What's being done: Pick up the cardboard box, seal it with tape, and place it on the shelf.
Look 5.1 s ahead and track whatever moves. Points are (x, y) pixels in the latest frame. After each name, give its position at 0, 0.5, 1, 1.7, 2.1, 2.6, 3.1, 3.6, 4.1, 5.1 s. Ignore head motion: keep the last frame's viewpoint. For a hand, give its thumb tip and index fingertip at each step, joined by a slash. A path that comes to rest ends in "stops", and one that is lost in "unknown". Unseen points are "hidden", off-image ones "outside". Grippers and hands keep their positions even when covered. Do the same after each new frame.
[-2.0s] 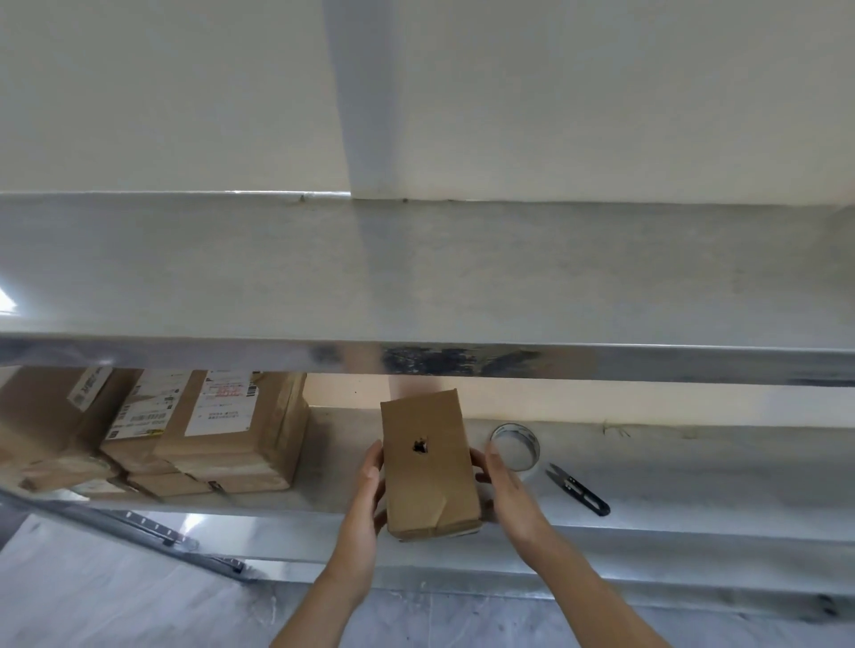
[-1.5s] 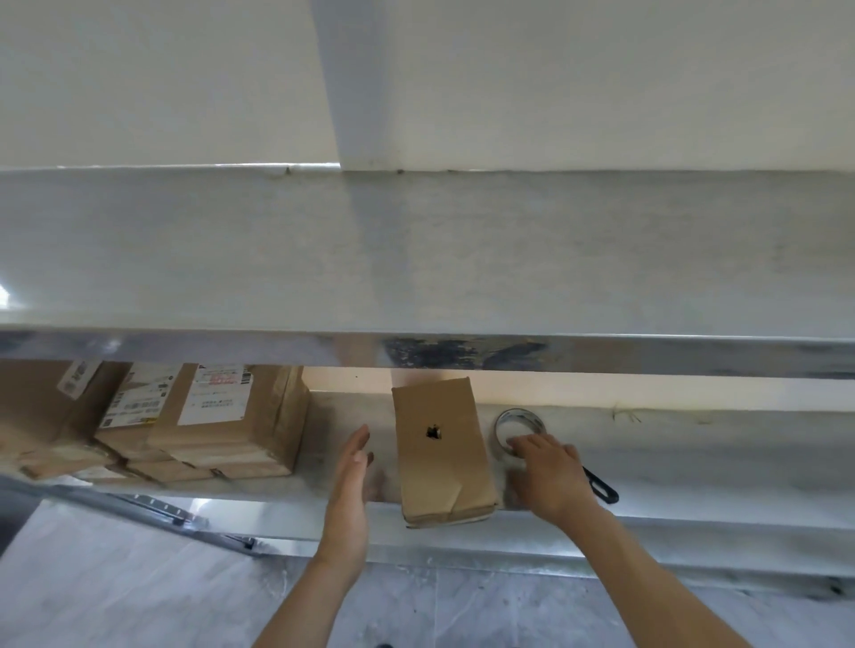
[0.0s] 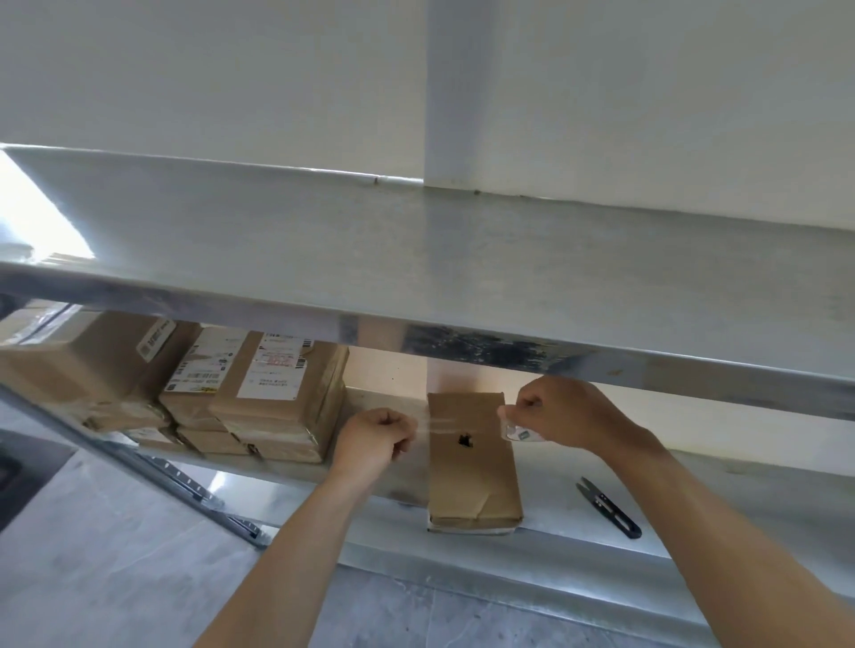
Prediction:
brown cardboard box with a hole and A68 label: (473, 462) (473, 462) (473, 462) (476, 463) (476, 458) (467, 459) (476, 460) (450, 459) (454, 451) (457, 465)
roll of clear tape: (521, 426) (535, 437) (529, 448) (526, 450) (532, 455) (546, 460) (543, 459) (507, 454) (507, 454) (527, 467)
left hand: (413, 422)/(413, 438) (407, 437)/(410, 452) (426, 462)/(433, 467) (457, 420)/(425, 425) (523, 447)/(431, 410) (511, 453)/(414, 403) (489, 448)/(443, 424) (438, 443)/(429, 394) (501, 454)/(437, 389) (451, 459)/(432, 423)
right hand: (499, 407)/(535, 426) (515, 421)/(546, 436) (516, 430)/(541, 452) (519, 435)/(537, 457) (518, 435)/(539, 457) (519, 435)/(557, 455) (515, 437)/(549, 453) (479, 432)/(515, 455) (492, 436)/(513, 454) (501, 450)/(527, 466)

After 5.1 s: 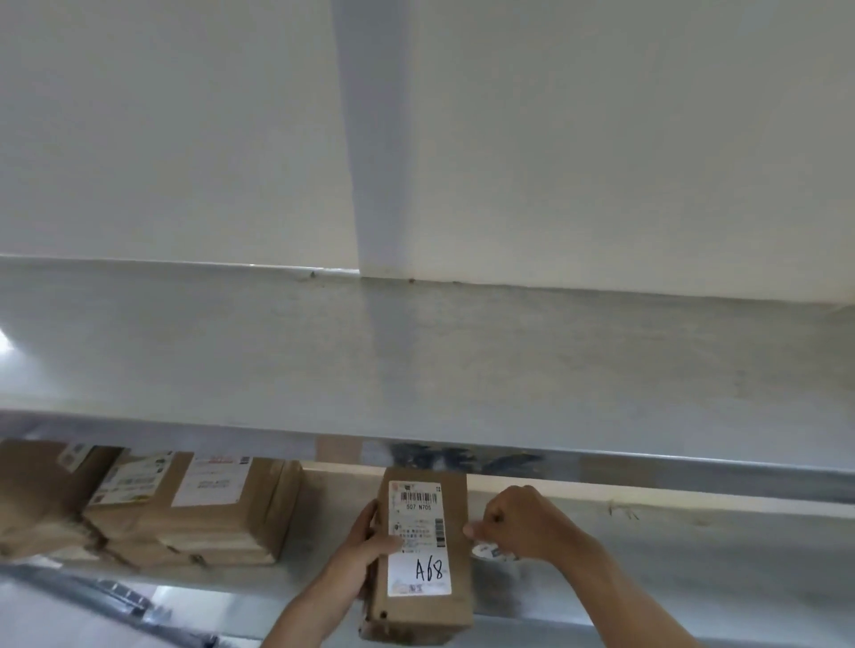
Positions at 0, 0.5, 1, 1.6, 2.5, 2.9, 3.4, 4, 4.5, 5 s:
brown cardboard box with a hole and A68 label: (419, 554) (418, 554) (416, 551) (434, 557) (426, 556) (416, 557) (427, 555) (428, 555) (437, 567) (437, 567)
roll of clear tape: (493, 548) (484, 552) (483, 551) (512, 548) (481, 551) (499, 549) (527, 545) (509, 543) (518, 527) (524, 526)
left hand: (412, 551)/(393, 507) (448, 552)/(396, 489) (472, 554)/(387, 487) (445, 554)/(394, 495) (480, 555)/(405, 483) (449, 542)/(369, 484) (420, 547)/(394, 506) (398, 550)/(388, 475) (505, 515)/(518, 511) (503, 526)/(504, 519)
right hand: (465, 532)/(494, 546) (453, 528)/(489, 549) (464, 528)/(486, 549) (488, 526)/(513, 544) (460, 524)/(495, 543) (473, 524)/(503, 546) (499, 523)/(534, 541) (482, 527)/(513, 538) (505, 526)/(518, 527) (512, 529)/(507, 513)

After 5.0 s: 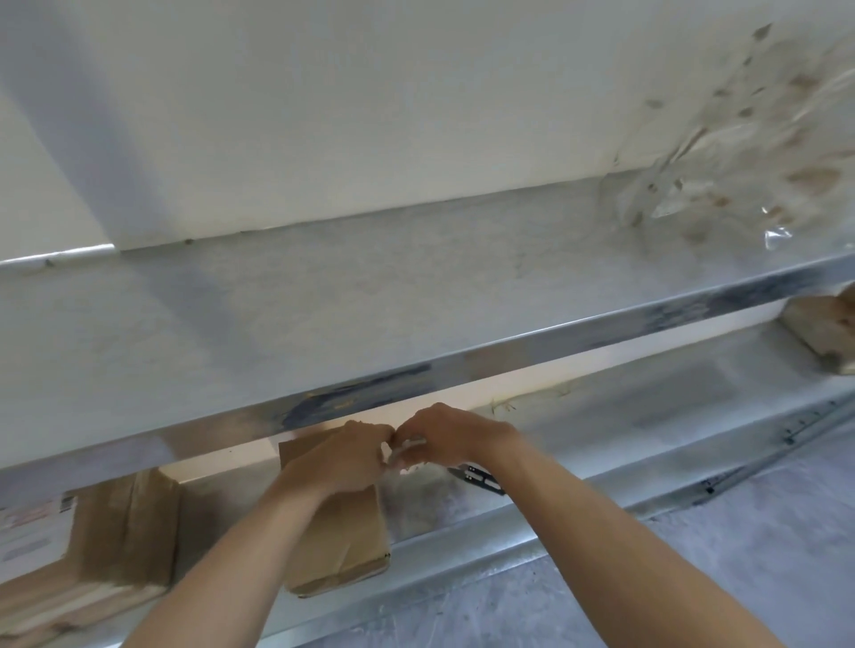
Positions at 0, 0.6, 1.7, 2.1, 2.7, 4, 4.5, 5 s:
roll of clear tape: (409, 453) (428, 435) (426, 448) (425, 444) (423, 444) (419, 440) (416, 456) (404, 457)
black thread snips: (478, 477) (478, 477) (400, 512) (390, 496) (395, 495) hidden hidden hidden
left hand: (391, 460)/(391, 454) (409, 434)/(410, 447) (413, 445)/(410, 466) (409, 441)/(408, 450) (409, 439)/(409, 442) (408, 455)/(405, 441) (378, 451)/(377, 450) (369, 446)/(354, 448)
right hand: (395, 461)/(392, 448) (447, 432)/(456, 412) (398, 520)/(408, 545) (388, 502)/(389, 529) (398, 503)/(392, 529) (439, 424)/(414, 400) (406, 483)/(416, 463) (401, 465)/(399, 464)

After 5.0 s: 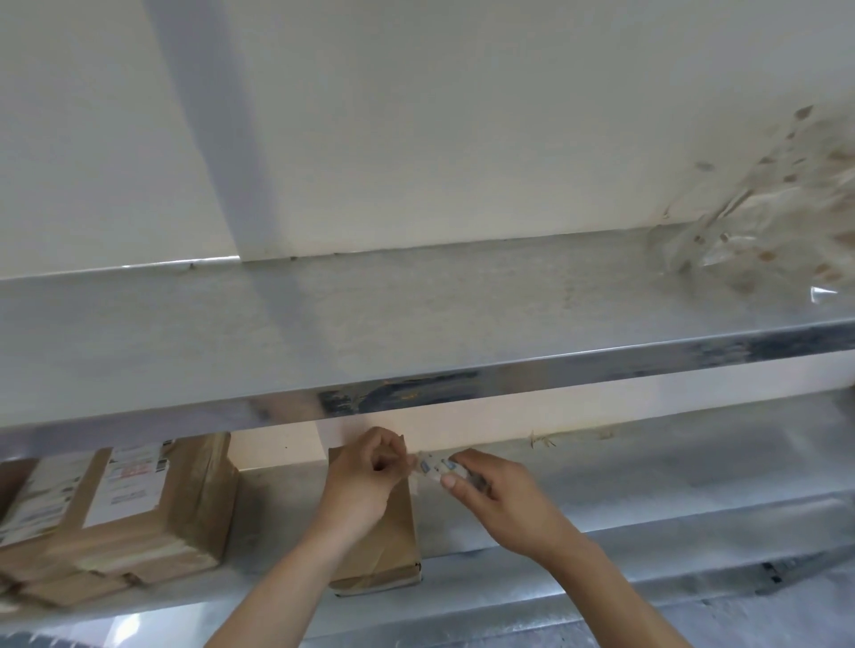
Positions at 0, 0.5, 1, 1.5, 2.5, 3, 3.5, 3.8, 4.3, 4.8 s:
brown cardboard box with a hole and A68 label: (379, 528) (379, 528) (379, 528) (379, 528) (382, 507) (406, 530) (398, 562) (563, 580) outside outside
roll of clear tape: (446, 468) (447, 463) (475, 457) (525, 456) (530, 464) stops
left hand: (416, 452)/(403, 452) (406, 443)/(419, 454) (403, 452)/(405, 473) (321, 465)/(322, 463) (365, 525)/(343, 483) (383, 547)/(344, 503) (373, 580)/(345, 517) (541, 585)/(502, 503) outside outside
right hand: (444, 471)/(441, 472) (444, 466)/(438, 458) (466, 471)/(466, 465) (494, 473)/(501, 455) (423, 482)/(422, 467) (445, 495)/(452, 490) (453, 531)/(459, 553) (637, 564)/(614, 527) outside outside

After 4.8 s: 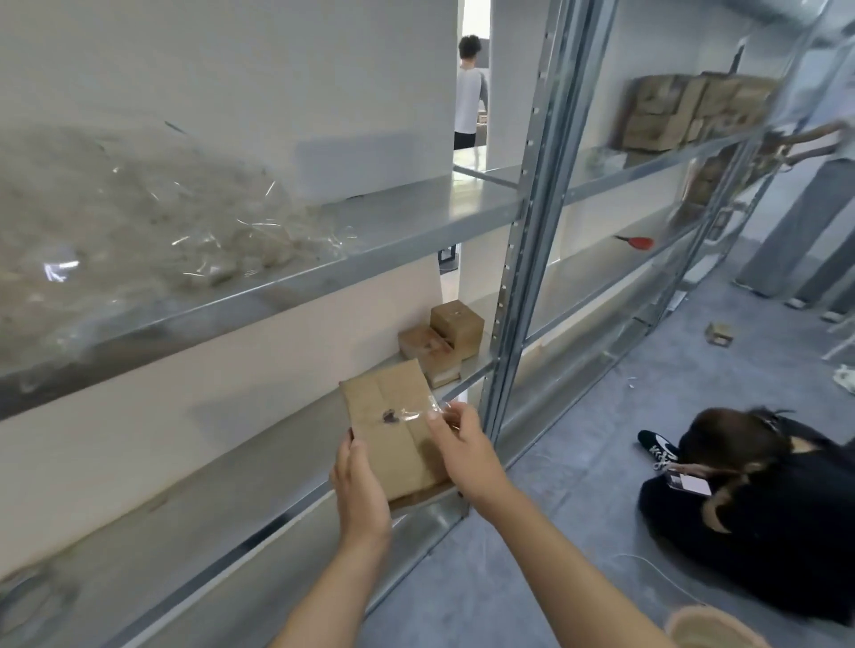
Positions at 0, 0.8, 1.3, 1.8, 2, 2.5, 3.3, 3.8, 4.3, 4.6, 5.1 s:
brown cardboard box with a hole and A68 label: (399, 434) (412, 349) (431, 326) (408, 356) hidden hidden hidden hidden hidden hidden hidden
left hand: (357, 438)/(366, 426) (383, 351)/(387, 357) (342, 349)/(337, 341) outside/(22, 523) outside unknown
right hand: (432, 410)/(440, 408) (422, 315)/(415, 337) (425, 299)/(415, 312) (192, 404)/(159, 421) outside outside unknown

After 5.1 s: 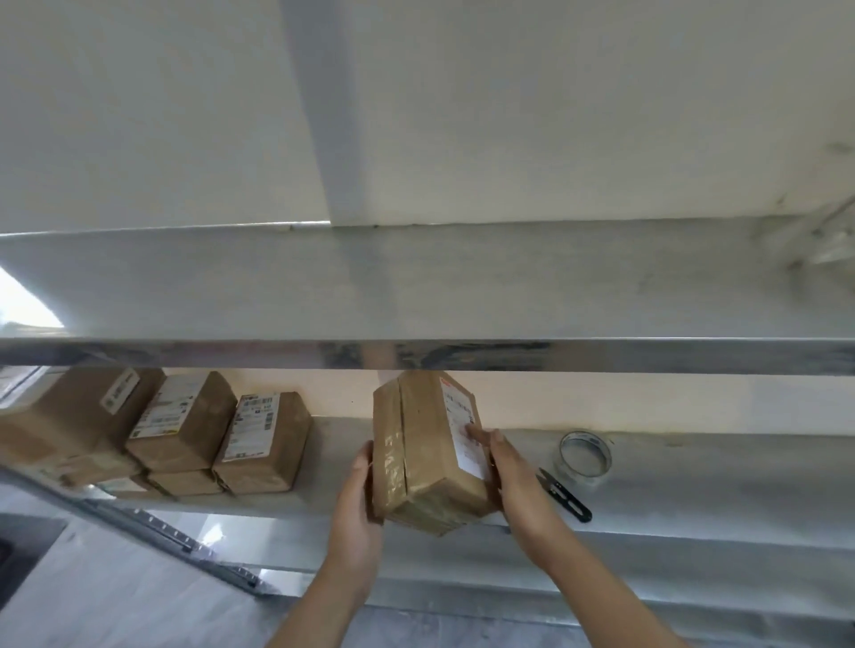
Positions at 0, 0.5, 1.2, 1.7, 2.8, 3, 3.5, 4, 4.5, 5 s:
brown cardboard box with a hole and red-stamped label: (433, 452) (402, 448) (424, 460) (436, 472) stops
roll of clear tape: (584, 457) (584, 457) (584, 457) (583, 450) (471, 434) (461, 436) (451, 443) (460, 444) (498, 448) (510, 455)
left hand: (362, 458)/(386, 441) (345, 445)/(371, 439) (369, 451)/(393, 443) (371, 445)/(378, 439) (428, 416)/(439, 414) (419, 415)/(425, 424) (417, 433)/(429, 442) (390, 425)/(398, 442) (365, 445)/(380, 458) (380, 462)/(396, 472)
right hand: (496, 427)/(461, 428) (443, 429)/(437, 423) (475, 431)/(450, 426) (567, 466)/(558, 444) (490, 448)/(484, 446) (474, 448)/(472, 451) (456, 441)/(460, 450) (434, 438)/(459, 457) (463, 431)/(502, 439) (475, 435)/(508, 445)

